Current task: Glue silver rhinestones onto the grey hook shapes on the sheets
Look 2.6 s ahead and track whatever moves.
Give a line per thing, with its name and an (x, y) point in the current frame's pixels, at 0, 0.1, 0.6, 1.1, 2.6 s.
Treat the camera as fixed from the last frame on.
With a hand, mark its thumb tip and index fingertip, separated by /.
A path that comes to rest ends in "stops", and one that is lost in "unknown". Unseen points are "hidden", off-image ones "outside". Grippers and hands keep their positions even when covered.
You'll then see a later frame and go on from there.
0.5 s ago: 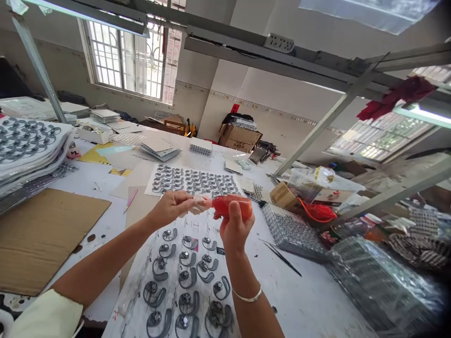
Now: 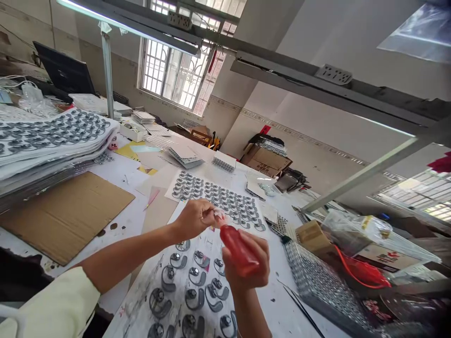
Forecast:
red glue bottle: (238, 249) (227, 252) (226, 253) (249, 247) (243, 226)
crumpled white tissue: (219, 219) (219, 216) (220, 216) (219, 217) (212, 210)
left hand: (212, 213)/(215, 218) (213, 211)/(217, 220) (212, 212)/(214, 217) (213, 212)/(215, 217) (209, 206)/(208, 210)
right hand: (223, 244)/(241, 235) (214, 246)/(234, 239) (209, 247)/(228, 242) (241, 245)/(250, 234) (256, 215)/(242, 217)

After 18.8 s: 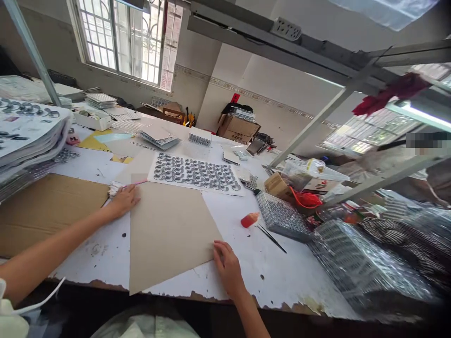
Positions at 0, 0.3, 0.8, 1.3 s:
left hand: (141, 198)/(143, 190) (151, 185)/(149, 181) (151, 167)/(148, 170) (148, 169)/(147, 169)

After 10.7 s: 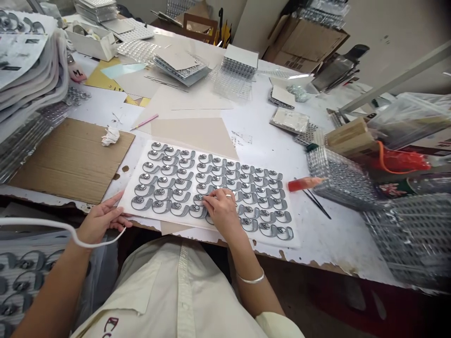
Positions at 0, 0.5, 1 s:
right hand: (204, 200)/(201, 199) (213, 194)/(210, 190) (207, 195)/(205, 191)

